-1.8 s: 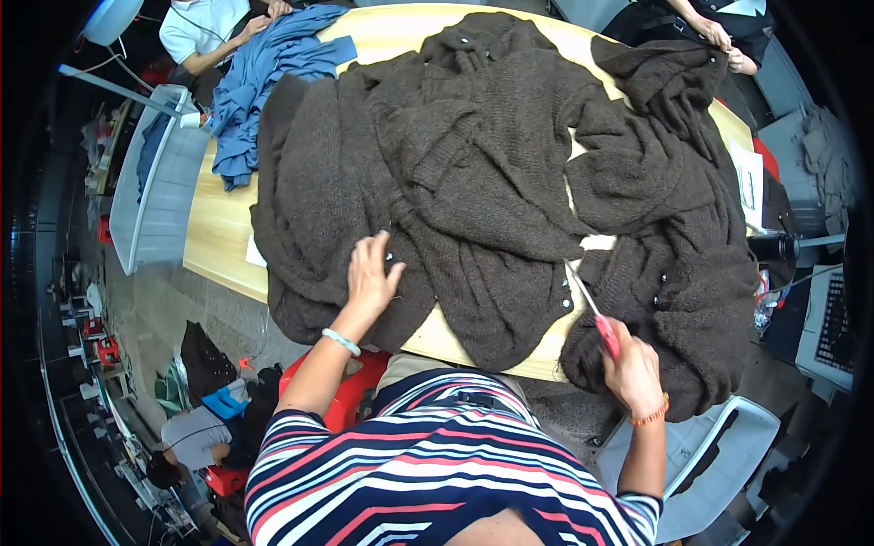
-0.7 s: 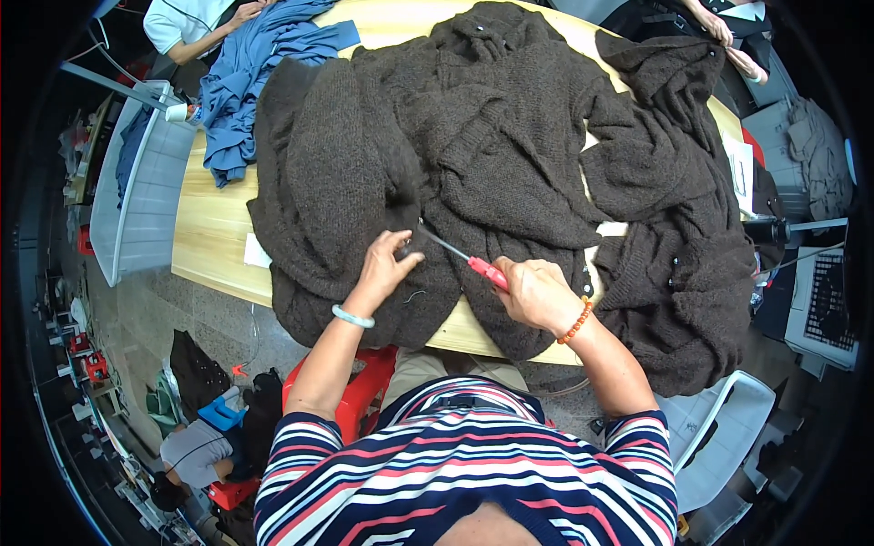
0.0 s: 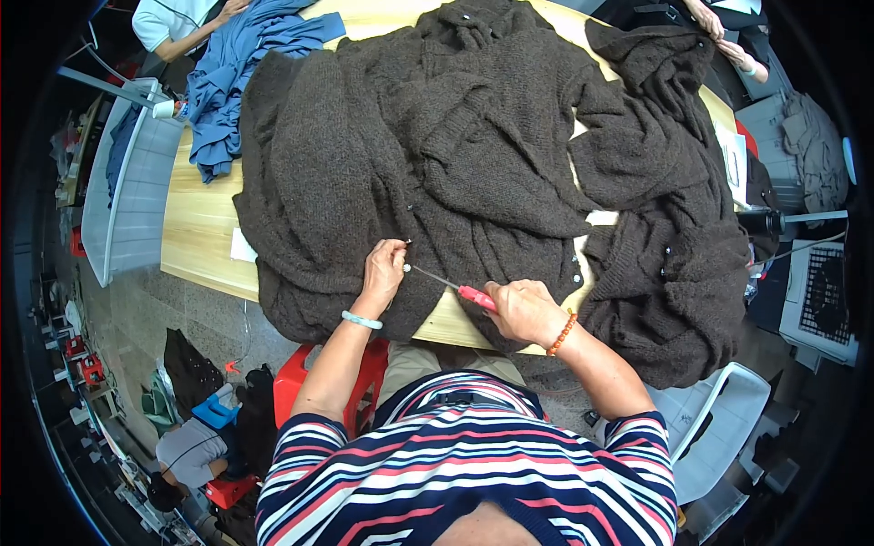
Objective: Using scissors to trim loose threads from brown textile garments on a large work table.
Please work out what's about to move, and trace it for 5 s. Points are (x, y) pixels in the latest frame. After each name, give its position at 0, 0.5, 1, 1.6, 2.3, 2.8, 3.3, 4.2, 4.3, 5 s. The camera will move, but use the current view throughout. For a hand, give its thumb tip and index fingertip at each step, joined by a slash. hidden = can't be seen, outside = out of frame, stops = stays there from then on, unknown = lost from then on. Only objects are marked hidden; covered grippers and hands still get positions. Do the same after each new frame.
red-handled tool with long metal tip: (459, 288) (460, 275) (457, 301) (455, 300) (469, 279) (463, 252) (470, 213) (442, 241) (438, 229) (442, 274)
brown knit cardigan: (332, 171) (332, 171) (332, 171) (332, 171) (322, 183) (305, 169) (323, 159) (332, 149) stops
left hand: (405, 251)/(402, 242) (411, 244)/(410, 235) (391, 275)/(390, 261) (390, 303)/(380, 292) (291, 260)/(300, 261) (251, 195)/(243, 183) (294, 206)/(317, 193) (359, 200)/(358, 187) (361, 201)/(360, 187) (348, 211)/(364, 193)
right hand: (496, 307)/(498, 299) (495, 290)/(502, 284) (492, 308)/(496, 303) (489, 311)/(492, 303) (496, 295)/(500, 284) (486, 272)/(484, 260) (489, 245)/(484, 227) (469, 275)/(475, 261) (465, 263)/(471, 250) (476, 291)/(482, 278)

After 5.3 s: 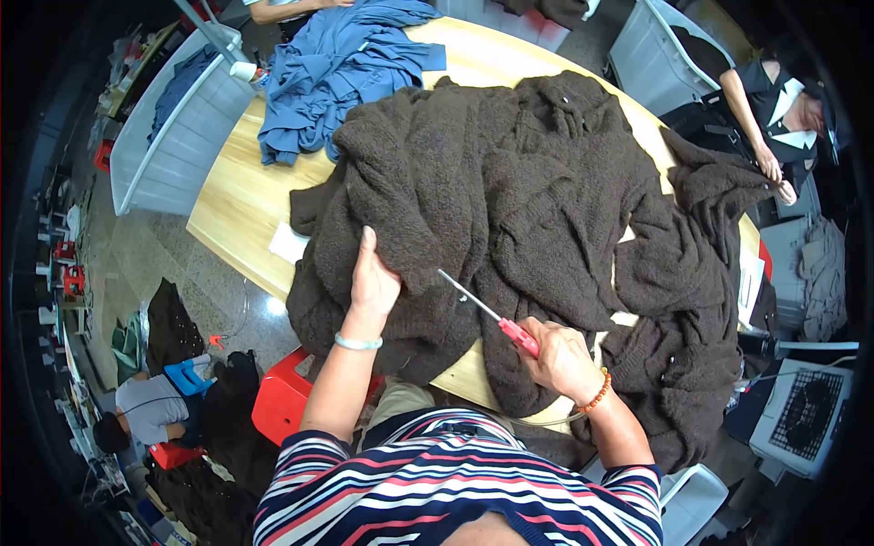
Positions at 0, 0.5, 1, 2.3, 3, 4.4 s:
red-handled tool with long metal tip: (500, 321) (463, 270) (437, 240) (452, 252) (476, 268) (494, 279)
left hand: (370, 229)/(395, 215) (422, 247)/(423, 236) (428, 267)/(430, 256) (402, 234)/(406, 224) (403, 238)/(398, 221) (403, 288)/(371, 228)
right hand: (522, 350)/(523, 334) (495, 303)/(501, 296) (465, 275)/(472, 262) (479, 284)/(484, 270) (500, 304)/(503, 289) (513, 314)/(519, 300)

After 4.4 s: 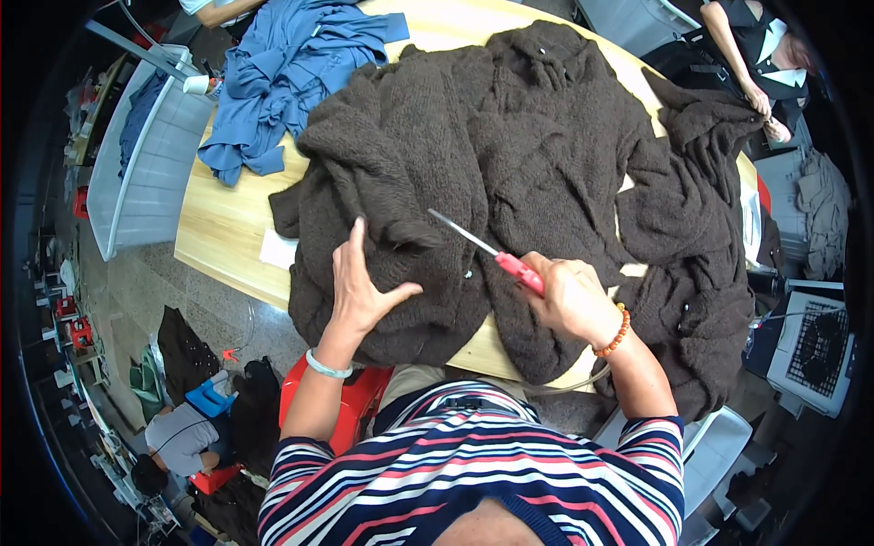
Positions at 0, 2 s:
brown knit cardigan: (396, 184) (740, 340)
left hand: (403, 277)/(358, 221) (671, 417)/(705, 417)
right hand: (522, 289)/(526, 273) (723, 332)/(755, 310)

